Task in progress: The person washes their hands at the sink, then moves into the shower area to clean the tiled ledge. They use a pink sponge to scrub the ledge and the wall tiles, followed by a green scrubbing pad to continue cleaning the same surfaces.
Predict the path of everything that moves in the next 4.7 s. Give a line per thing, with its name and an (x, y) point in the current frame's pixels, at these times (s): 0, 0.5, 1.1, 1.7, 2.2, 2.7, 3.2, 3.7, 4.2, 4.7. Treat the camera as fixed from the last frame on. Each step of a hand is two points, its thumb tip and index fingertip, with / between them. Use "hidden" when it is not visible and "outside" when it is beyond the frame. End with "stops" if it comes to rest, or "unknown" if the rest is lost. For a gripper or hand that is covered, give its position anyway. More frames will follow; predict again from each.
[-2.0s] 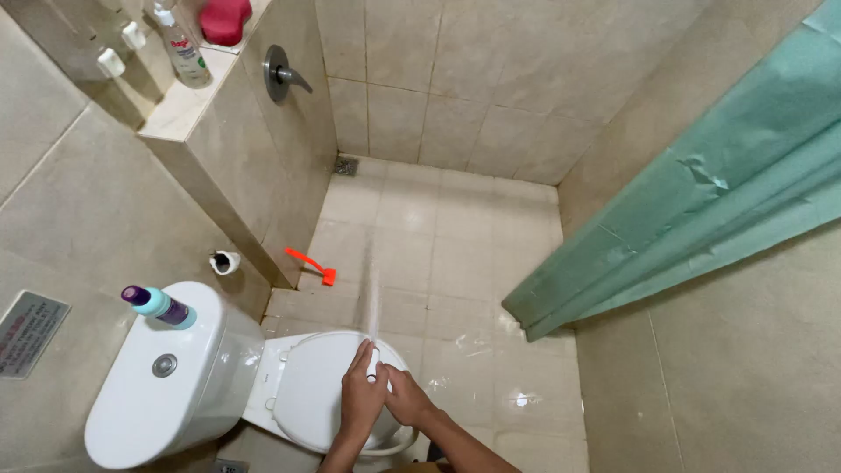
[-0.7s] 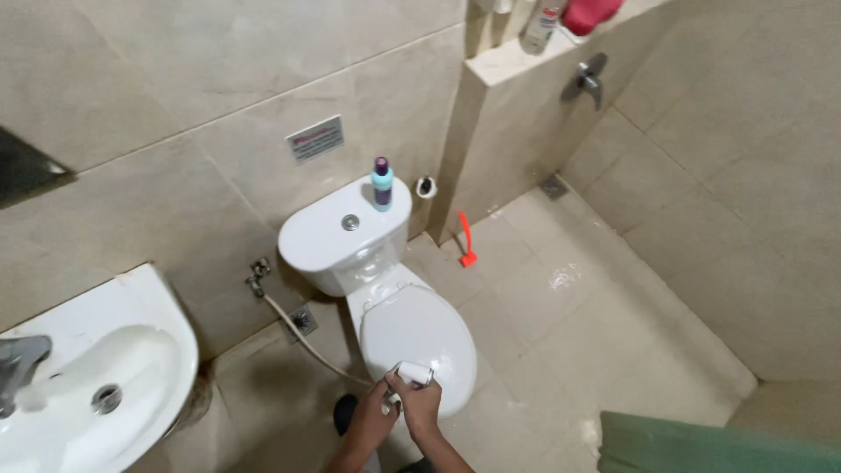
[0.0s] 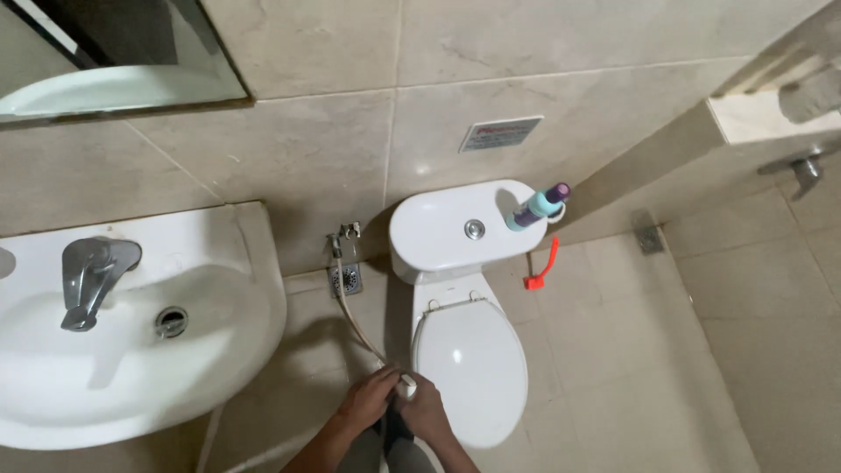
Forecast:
white handheld bidet sprayer: (406, 386) (358, 271) (358, 339) (342, 357) (345, 369) (407, 363) (407, 363) (407, 363) hidden hidden
left hand: (389, 390)/(400, 371) (389, 328)/(378, 303) (384, 320)/(376, 306) (372, 331)/(358, 318) (391, 347)/(375, 339) (430, 389)/(420, 369) (487, 401)/(483, 374) (488, 398)/(494, 370) (499, 467)/(508, 438) (549, 463)/(553, 436)
right hand: (396, 390)/(399, 372) (386, 327)/(392, 313) (386, 328)/(386, 312) (358, 331)/(366, 327) (351, 341)/(367, 319) (418, 390)/(429, 363) (503, 417)/(521, 394) (519, 433)/(538, 419) outside (556, 472)/(567, 466)

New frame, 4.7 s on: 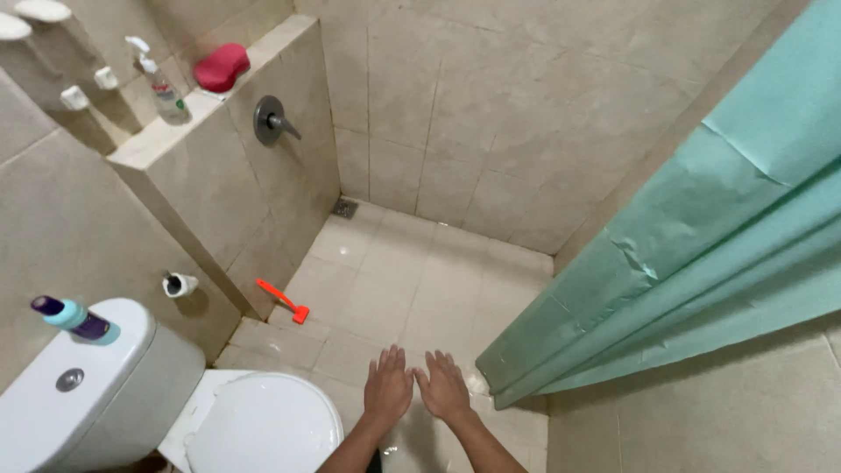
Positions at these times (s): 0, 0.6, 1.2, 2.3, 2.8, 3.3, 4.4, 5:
pink sponge: (221, 67) (221, 67) (221, 67) (221, 67) (254, 74) (261, 87) (306, 50) (264, 80)
left hand: (411, 372)/(399, 353) (391, 270)/(381, 257) (395, 187)/(382, 179) (282, 75)/(265, 66) (263, 74)/(243, 61) (268, 89)/(249, 73) (314, 51)/(303, 37) (275, 80)/(258, 68)
right hand: (418, 370)/(431, 353) (400, 268)/(412, 255) (400, 178)/(407, 166) (294, 89)/(288, 71) (262, 69)/(250, 56) (268, 77)/(255, 67) (317, 47)/(308, 37) (274, 71)/(260, 60)

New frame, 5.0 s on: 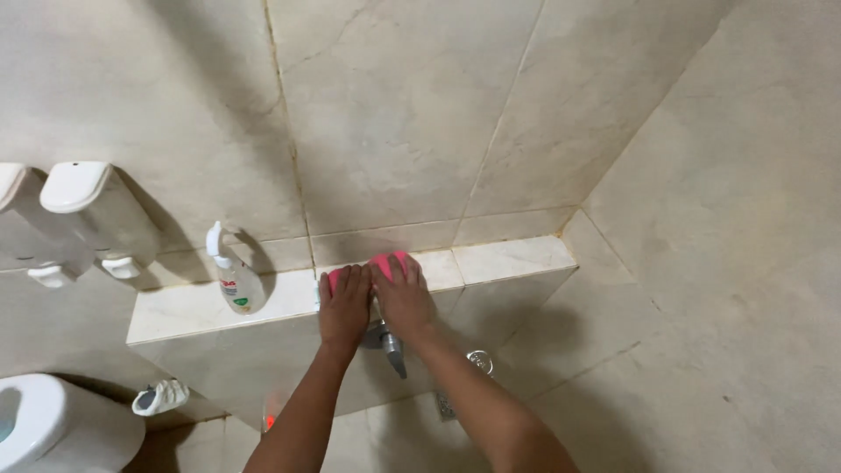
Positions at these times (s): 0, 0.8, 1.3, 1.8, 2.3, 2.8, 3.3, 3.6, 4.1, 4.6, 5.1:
pink sponge: (369, 276) (412, 257) (481, 247) (477, 252) (391, 267) (401, 267) (488, 255) (536, 233) (535, 232) (510, 253) (455, 264)
left hand: (372, 292)/(366, 266) (410, 276)/(402, 250) (477, 263)/(471, 240) (470, 267)/(467, 246) (387, 286)/(383, 262) (401, 281)/(392, 258) (481, 270)/(478, 248) (528, 247)/(528, 226) (531, 244)/(528, 224) (500, 270)/(501, 250) (445, 281)/(443, 260)
right hand: (375, 288)/(373, 263) (414, 269)/(414, 250) (482, 260)/(483, 243) (477, 266)/(478, 247) (394, 284)/(392, 261) (408, 281)/(405, 261) (489, 269)/(490, 251) (534, 249)/(536, 232) (537, 243)/(535, 228) (511, 271)/(507, 252) (454, 281)/(452, 261)

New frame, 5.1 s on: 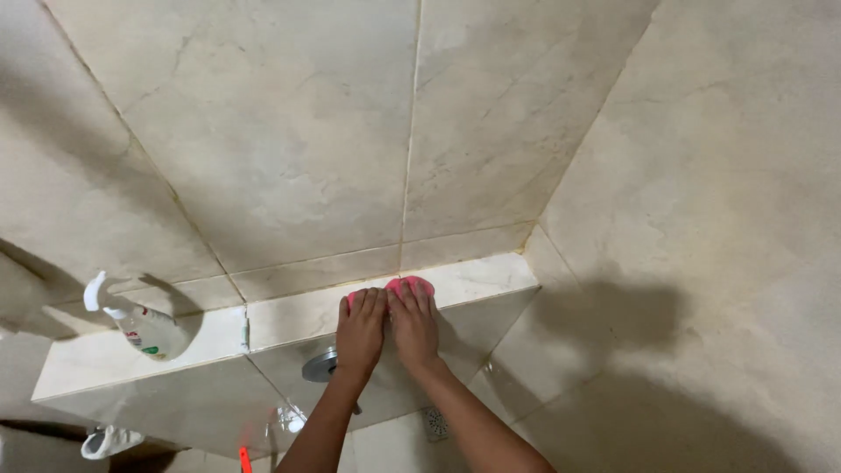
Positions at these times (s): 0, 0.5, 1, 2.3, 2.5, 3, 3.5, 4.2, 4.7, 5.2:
pink sponge: (388, 296) (379, 283) (381, 290) (343, 302) (344, 314) (344, 303) stops
left hand: (382, 313)/(380, 289) (377, 296)/(376, 276) (377, 305)/(375, 284) (341, 312)/(339, 291) (338, 332)/(337, 307) (344, 326)/(335, 295) (344, 332)/(334, 294) (342, 338)/(332, 299) (343, 325)/(332, 290) (347, 346)/(335, 300)
right hand: (393, 312)/(391, 290) (387, 291)/(383, 274) (386, 300)/(385, 283) (350, 307)/(349, 292) (353, 328)/(349, 306) (342, 324)/(342, 287) (339, 325)/(341, 291) (339, 336)/(342, 296) (337, 319)/(341, 285) (342, 325)/(343, 294)

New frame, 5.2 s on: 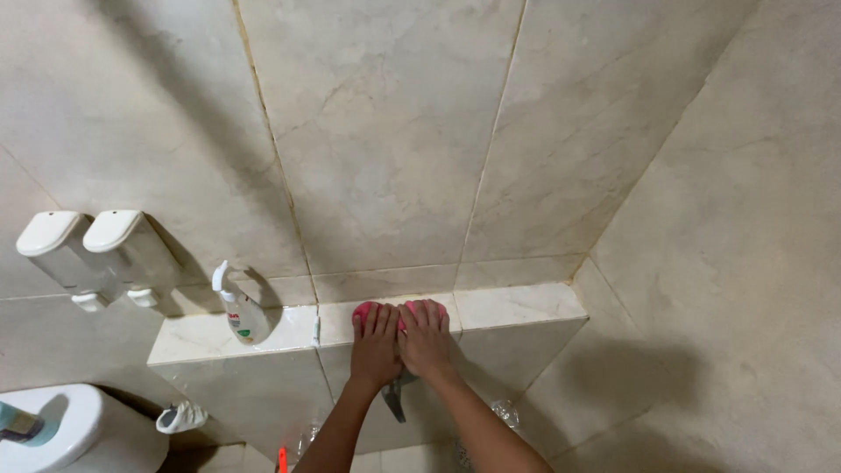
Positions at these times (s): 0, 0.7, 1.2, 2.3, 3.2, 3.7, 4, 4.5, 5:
left hand: (400, 355)/(394, 311) (404, 342)/(397, 301) (406, 338)/(396, 303) (407, 338)/(398, 302) (407, 355)/(398, 315) (410, 344)/(399, 302) (406, 344)/(399, 307) (402, 353)/(393, 313) (400, 331)/(393, 299)

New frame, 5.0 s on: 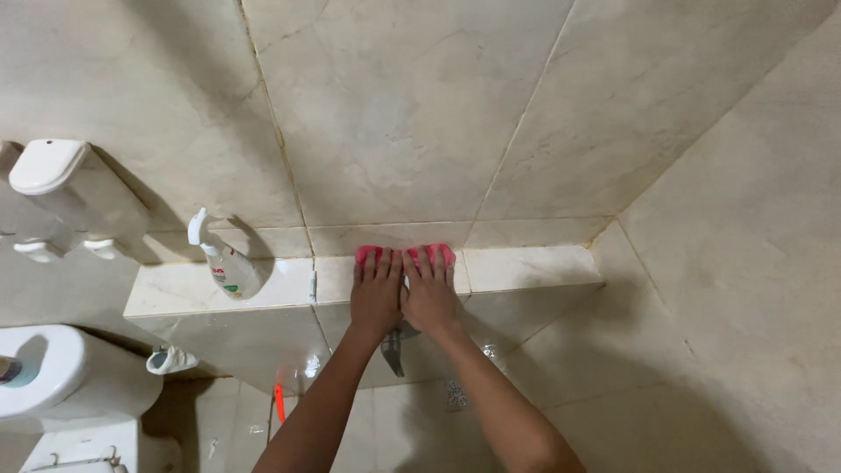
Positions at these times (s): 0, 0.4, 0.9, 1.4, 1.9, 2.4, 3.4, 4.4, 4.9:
left hand: (402, 286)/(396, 250) (398, 287)/(396, 257) (406, 308)/(399, 275) (406, 288)/(400, 257) (406, 302)/(400, 272) stops
right hand: (401, 287)/(406, 251) (403, 284)/(407, 258) (408, 307)/(409, 276) (408, 285)/(409, 257) (409, 305)/(410, 274) (411, 299)/(411, 264) (407, 308)/(410, 274) (411, 302)/(412, 268) (411, 303)/(411, 268)

